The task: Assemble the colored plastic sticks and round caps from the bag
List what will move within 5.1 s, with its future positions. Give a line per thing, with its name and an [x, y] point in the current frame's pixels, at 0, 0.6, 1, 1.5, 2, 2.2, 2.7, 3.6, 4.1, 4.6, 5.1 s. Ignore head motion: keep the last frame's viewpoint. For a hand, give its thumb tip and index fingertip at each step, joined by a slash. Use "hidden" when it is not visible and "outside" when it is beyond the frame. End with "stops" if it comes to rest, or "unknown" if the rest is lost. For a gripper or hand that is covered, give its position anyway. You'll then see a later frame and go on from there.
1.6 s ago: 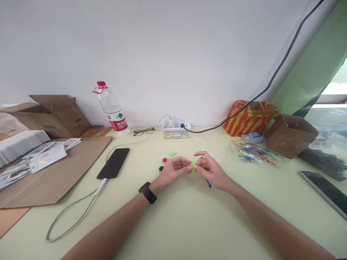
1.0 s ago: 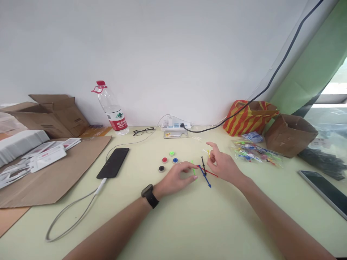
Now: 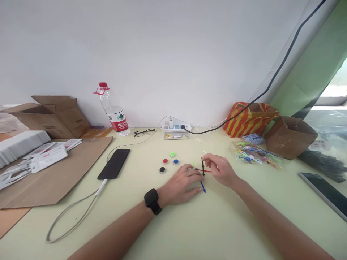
blue plastic stick: [202, 185] [200, 184] [200, 186] [196, 166] [197, 161] [194, 161] [188, 167] [191, 172] [192, 167] [192, 164] [194, 168]
blue round cap: [176, 162] [177, 161] [182, 165] [183, 165] [186, 166] [189, 166] [191, 167] [193, 169] [191, 165] [191, 165] [193, 168]
left hand: [202, 191]/[208, 184] [178, 169]/[187, 163] [185, 168]/[187, 165] [189, 167]/[188, 164] [194, 168]/[190, 165] [197, 173]/[194, 165] [195, 170]/[196, 165] [193, 170]/[194, 167] [191, 166]/[191, 163] [191, 166]/[190, 164] [193, 171]/[192, 168]
right hand: [211, 163]/[203, 163] [204, 179]/[200, 178] [200, 180]/[195, 181] [199, 172]/[192, 167] [203, 160]/[199, 157] [201, 163]/[196, 160] [197, 169]/[195, 166] [200, 163]/[197, 159] [202, 163]/[204, 145] [199, 163]/[199, 155] [196, 168]/[195, 158]

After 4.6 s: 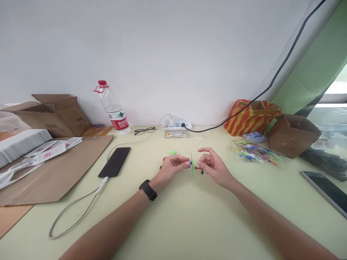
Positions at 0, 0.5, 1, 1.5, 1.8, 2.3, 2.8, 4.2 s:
right hand: [199, 162]/[199, 153] [196, 166]/[195, 157] [200, 166]/[200, 146] [203, 157]/[200, 149] [195, 166]/[190, 159] [206, 155]/[214, 177] [198, 164]/[200, 157] [197, 166]/[196, 155]

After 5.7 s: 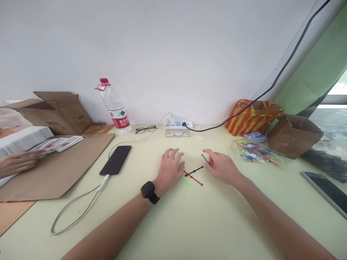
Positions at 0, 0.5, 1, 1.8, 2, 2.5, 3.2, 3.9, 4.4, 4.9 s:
green plastic stick: [186, 181] [186, 181] [186, 181] [185, 179] [188, 180] [204, 169] [193, 162] [192, 165] [191, 168] [191, 169]
green round cap: [175, 154] [177, 156] [180, 159] [179, 154] [178, 153] [178, 151] [189, 159] [190, 164] [190, 168] [194, 165]
black plastic stick: [194, 171] [190, 175] [201, 168] [206, 170] stops
left hand: [184, 163]/[185, 157] [176, 162]/[184, 156] [179, 162]/[181, 159] [179, 155]/[180, 153] [181, 154]/[179, 153] [181, 153]/[181, 148] [195, 169]/[195, 157] [194, 169]/[195, 165] [193, 170]/[191, 170] [194, 167]/[193, 165]
right hand: [209, 163]/[203, 154] [197, 174]/[190, 174] [201, 169]/[194, 165] [194, 180]/[184, 177] [195, 180]/[185, 178] [198, 167]/[191, 161] [200, 161]/[197, 156] [199, 166]/[194, 162] [199, 167]/[193, 161] [200, 162]/[197, 155]

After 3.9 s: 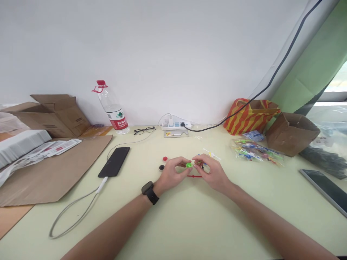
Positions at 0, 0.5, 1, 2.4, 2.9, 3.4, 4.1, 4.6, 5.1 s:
left hand: [193, 169]/[194, 165] [192, 171]/[190, 171] [193, 168]/[192, 165] [190, 162]/[188, 160] [192, 167]/[193, 162] [189, 162]/[189, 159] [192, 168]/[192, 164] [190, 163]/[191, 162] [190, 165]/[192, 162]
right hand: [197, 166]/[193, 162] [197, 168]/[192, 161] [198, 162]/[195, 155] [201, 155]/[203, 153] [198, 161]/[201, 157] [202, 156]/[198, 152] [195, 165]/[196, 158] [203, 156]/[195, 154] [195, 166]/[195, 158]

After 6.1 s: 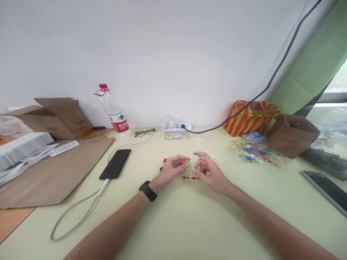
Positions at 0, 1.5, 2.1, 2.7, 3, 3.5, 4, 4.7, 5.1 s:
green plastic stick: [191, 171] [191, 163] [191, 163] hidden hidden hidden hidden hidden hidden
red plastic stick: [193, 178] [189, 181] [189, 185] [191, 173] [189, 168] [187, 168] [188, 169] [192, 164] [191, 163]
red round cap: [165, 160] [181, 162] [182, 159] [183, 162] [188, 165] [191, 165] [189, 168] [191, 164] [190, 163]
left hand: [190, 165]/[191, 161] [187, 162]/[184, 161] [186, 160]/[185, 158] [190, 164]/[186, 163] [191, 162]/[191, 164] [195, 171]/[196, 166] [193, 171]/[192, 171] [190, 165]/[191, 159] [189, 163]/[188, 160]
right hand: [194, 170]/[193, 157] [198, 178]/[189, 173] [193, 186]/[184, 179] [194, 176]/[187, 166] [196, 168]/[192, 163] [196, 168]/[193, 161] [195, 171]/[192, 167] [200, 161]/[198, 155] [201, 161]/[203, 146]

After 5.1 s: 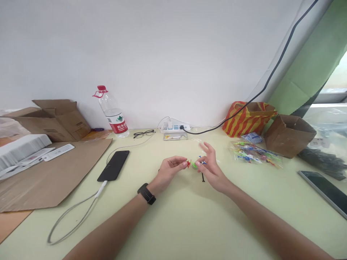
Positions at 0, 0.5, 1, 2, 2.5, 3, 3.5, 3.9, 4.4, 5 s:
red plastic stick: [189, 164] [191, 167] [191, 167] [192, 169] [189, 166] [192, 170] [192, 166] [195, 168] [193, 164] [193, 164]
red round cap: [188, 164] [190, 167] [190, 165] [191, 167] [188, 165] [192, 170] [194, 169] [199, 167] [196, 163] [196, 163]
black plastic stick: [203, 176] [203, 176] [203, 176] [203, 176] [203, 176] hidden hidden hidden [199, 164] hidden
black round cap: [159, 170] [159, 170] [159, 170] [159, 170] [159, 170] [159, 170] [169, 172] [177, 174] [187, 176] [186, 169]
left hand: [188, 164]/[187, 161] [190, 169]/[190, 166] [190, 167]/[190, 164] [190, 168]/[191, 166] [188, 164]/[189, 164] [192, 169]/[192, 168] [176, 163]/[173, 161] [175, 169]/[181, 166] [193, 177]/[195, 174] [195, 174]/[193, 168]
right hand: [199, 162]/[201, 147] [194, 167]/[196, 159] [198, 166]/[198, 152] [197, 168]/[193, 158] [197, 163]/[195, 154] [193, 171]/[191, 156] [201, 171]/[193, 155] [203, 169]/[200, 161] [205, 168]/[196, 161] [204, 166]/[199, 155]

